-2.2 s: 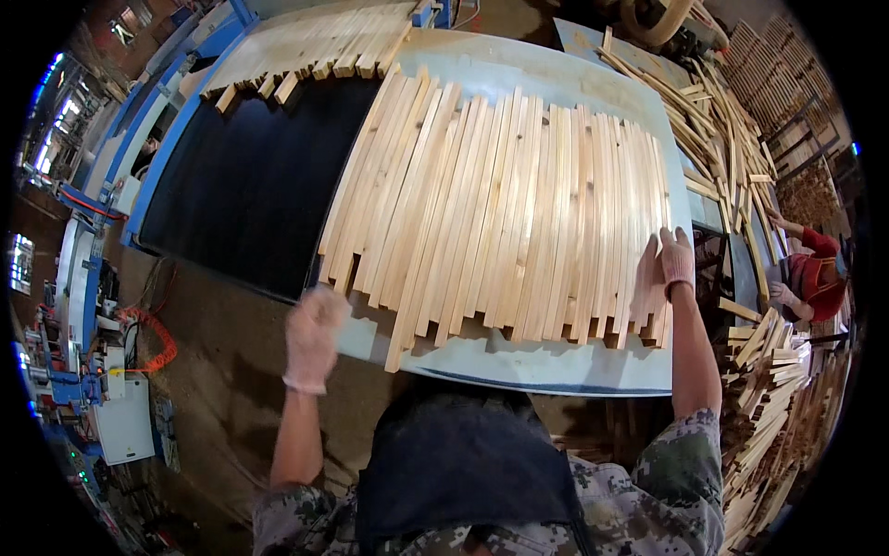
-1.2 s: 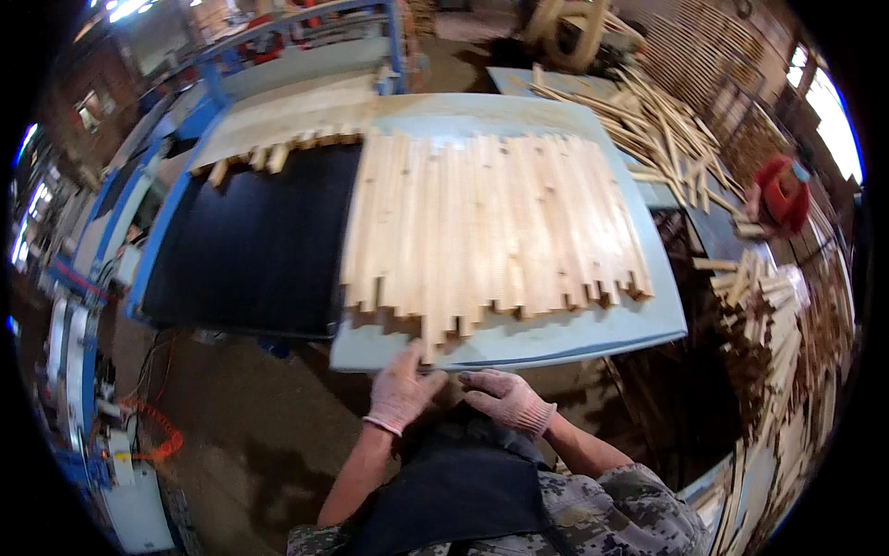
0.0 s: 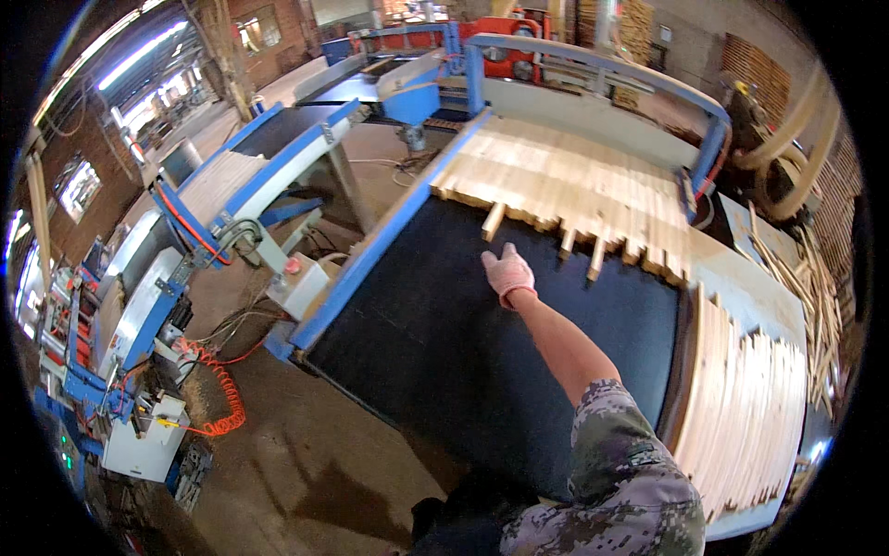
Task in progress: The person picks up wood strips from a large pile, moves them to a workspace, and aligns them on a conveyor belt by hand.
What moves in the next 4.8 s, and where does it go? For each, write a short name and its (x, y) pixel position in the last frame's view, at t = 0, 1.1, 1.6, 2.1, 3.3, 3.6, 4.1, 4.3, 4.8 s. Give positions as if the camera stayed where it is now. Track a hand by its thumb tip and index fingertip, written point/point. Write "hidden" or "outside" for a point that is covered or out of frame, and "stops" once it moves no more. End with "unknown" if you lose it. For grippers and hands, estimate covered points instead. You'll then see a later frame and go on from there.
single long wood strip: (507, 188) (399, 259) (224, 205) (233, 151) (316, 86) (329, 71) (353, 66) (361, 60) (370, 61)
left hand: (404, 528)/(399, 526) (282, 429)/(280, 417) (227, 299)/(244, 292) (243, 211)/(248, 204) (315, 110)/(319, 117) (323, 87)/(324, 90) (349, 73)/(349, 74) (357, 68)/(356, 69) (368, 70)/(366, 70)
right hand: (486, 253)/(506, 252) (381, 332)/(381, 342) (221, 320)/(226, 320) (292, 315)/(308, 317) (422, 237)/(418, 243) (432, 280)/(434, 286) (433, 247)/(437, 250) (422, 197)/(423, 203) (418, 166)/(416, 164)

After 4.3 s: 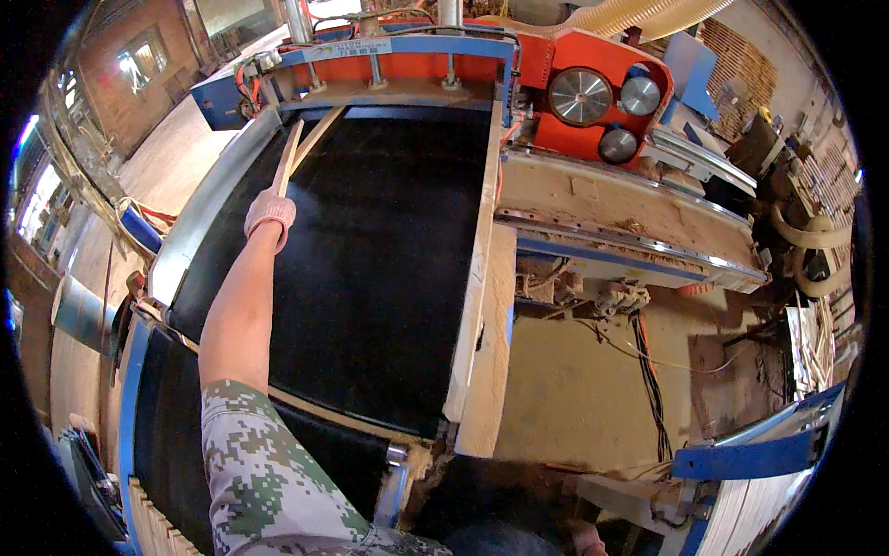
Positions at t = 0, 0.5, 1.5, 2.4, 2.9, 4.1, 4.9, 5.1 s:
single long wood strip: (283, 170) (308, 164) (400, 212) (717, 301) (622, 446) hidden hidden hidden
single long wood strip: (318, 133) (315, 139) (414, 159) (442, 172) (421, 158) hidden hidden hidden
left hand: (282, 204)/(278, 201) (312, 202)/(303, 194) (401, 275)/(389, 255) (489, 280)/(485, 260) (392, 203)/(375, 188) unknown
right hand: (567, 518)/(564, 517) (576, 512)/(580, 520) (545, 526)/(546, 515) (639, 377)/(634, 368) (583, 515)/(592, 512) outside unknown

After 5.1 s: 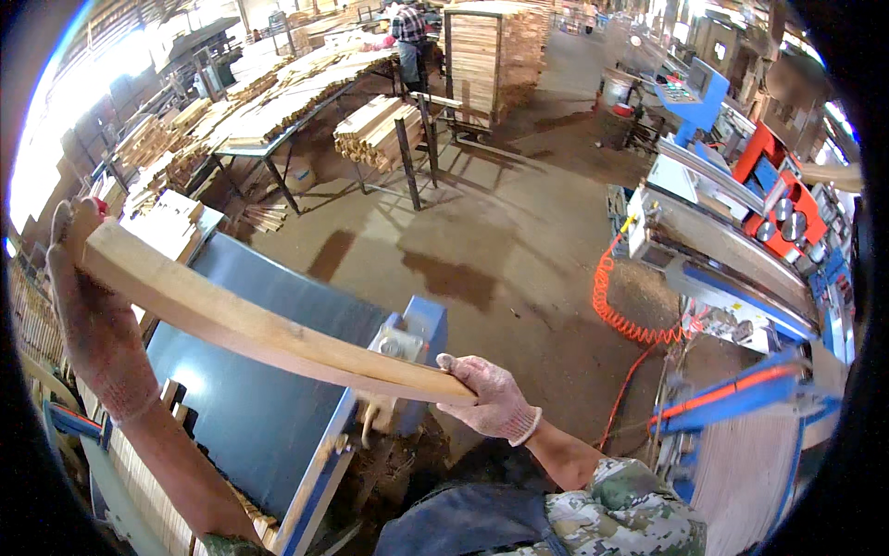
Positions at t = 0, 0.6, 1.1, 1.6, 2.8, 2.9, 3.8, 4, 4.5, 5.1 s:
wide batch of pale wood strips: (167, 229) (167, 229) (167, 229) (167, 229) (167, 229) (167, 229) (167, 229) (141, 254) (147, 262) (155, 265)
single long wood strip: (257, 341) (449, 216) (449, 184) (379, 160) (235, 168) (214, 167) (124, 236) (133, 244) hidden hidden
single long wood strip: (264, 322) (456, 150) (428, 169) (355, 150) (227, 145) (208, 146) (121, 225) (127, 234) hidden hidden
left hand: (97, 267)/(70, 215) (366, 106)/(369, 111) (367, 121)/(361, 119) (289, 133)/(302, 133) (231, 165)/(238, 161) (221, 161)/(227, 157) (177, 292)/(172, 312) (179, 293)/(173, 313) (173, 282)/(165, 299) (184, 293)/(187, 307)
right hand: (441, 403)/(440, 359) (527, 290)/(520, 277) (510, 238)/(506, 239) (435, 179)/(440, 181) (272, 159)/(265, 163) (253, 160)/(246, 160) (141, 221)/(139, 220) (137, 234)/(139, 237) (134, 245)/(141, 245) (142, 258)/(146, 254)

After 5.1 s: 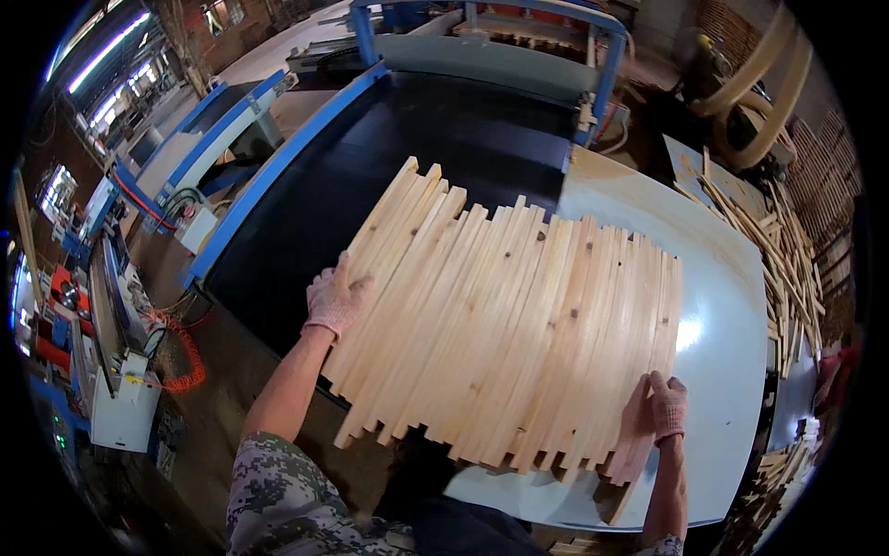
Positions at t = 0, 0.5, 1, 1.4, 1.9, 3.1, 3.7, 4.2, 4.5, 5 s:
wide batch of pale wood strips: (507, 334) (524, 335) (561, 326) (655, 393) hidden hidden hidden hidden hidden hidden
left hand: (367, 282)/(343, 255) (376, 282)/(342, 263) (449, 264)/(428, 234) (664, 354)/(666, 314) (656, 538)/(652, 536) outside outside outside outside outside
right hand: (656, 373)/(659, 392) (639, 374)/(639, 388) (629, 373)/(638, 371) (627, 492)/(624, 468) outside unknown

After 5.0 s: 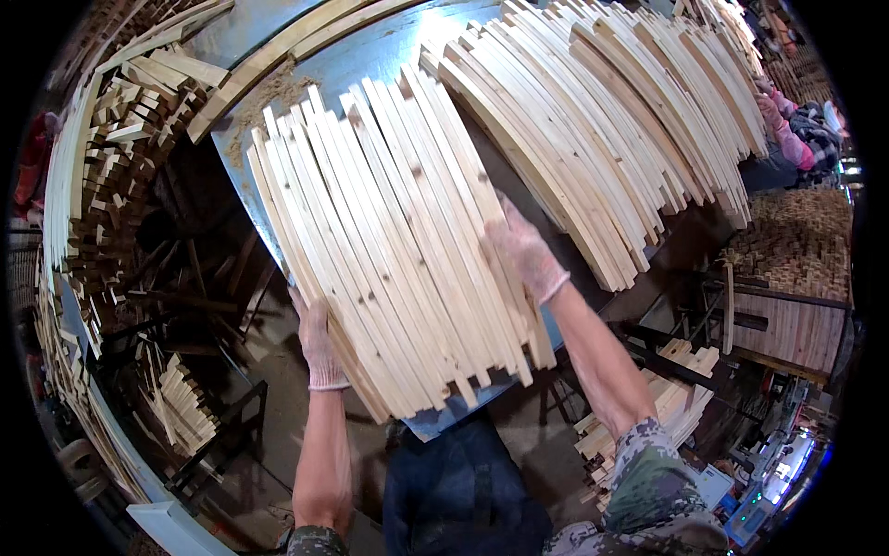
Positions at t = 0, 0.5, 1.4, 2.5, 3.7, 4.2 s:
stacked bundle of pale wood strips: (396, 243) (432, 381) (357, 424) outside outside outside
left hand: (315, 304)/(313, 286) (345, 413)/(371, 400) (304, 456)/(329, 431) outside outside outside
right hand: (489, 225)/(487, 195) (540, 399)/(536, 372) (488, 392)/(476, 347) outside/(261, 542) outside/(205, 554) outside

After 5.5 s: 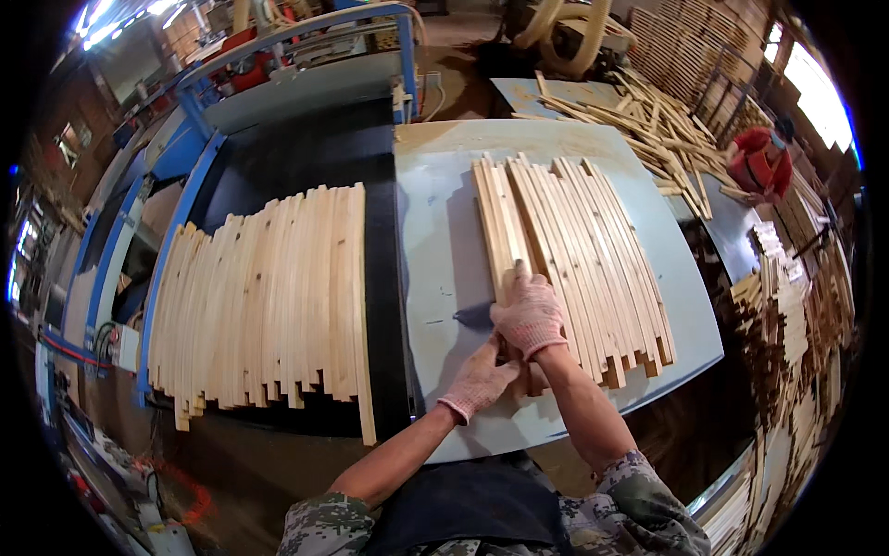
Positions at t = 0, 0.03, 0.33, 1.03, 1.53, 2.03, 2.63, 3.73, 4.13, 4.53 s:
small bunch of wood strips: (506, 257) (501, 259) (420, 278) (354, 303) (361, 296) (321, 164) (321, 164) (321, 164) hidden hidden
left hand: (522, 361)/(513, 333) (521, 362)/(512, 333) (423, 362)/(411, 330) (162, 372)/(156, 361) (129, 363)/(113, 361) (126, 359)/(112, 348) (236, 442)/(251, 447) (342, 475)/(343, 472) stops
right hand: (498, 310)/(527, 262) (499, 309)/(527, 262) (431, 313)/(461, 265) (407, 302)/(438, 279) (390, 273)/(410, 264) (434, 297)/(455, 275) (420, 302)/(450, 281) (437, 296)/(457, 275) (443, 287)/(461, 269) (441, 291)/(458, 276)

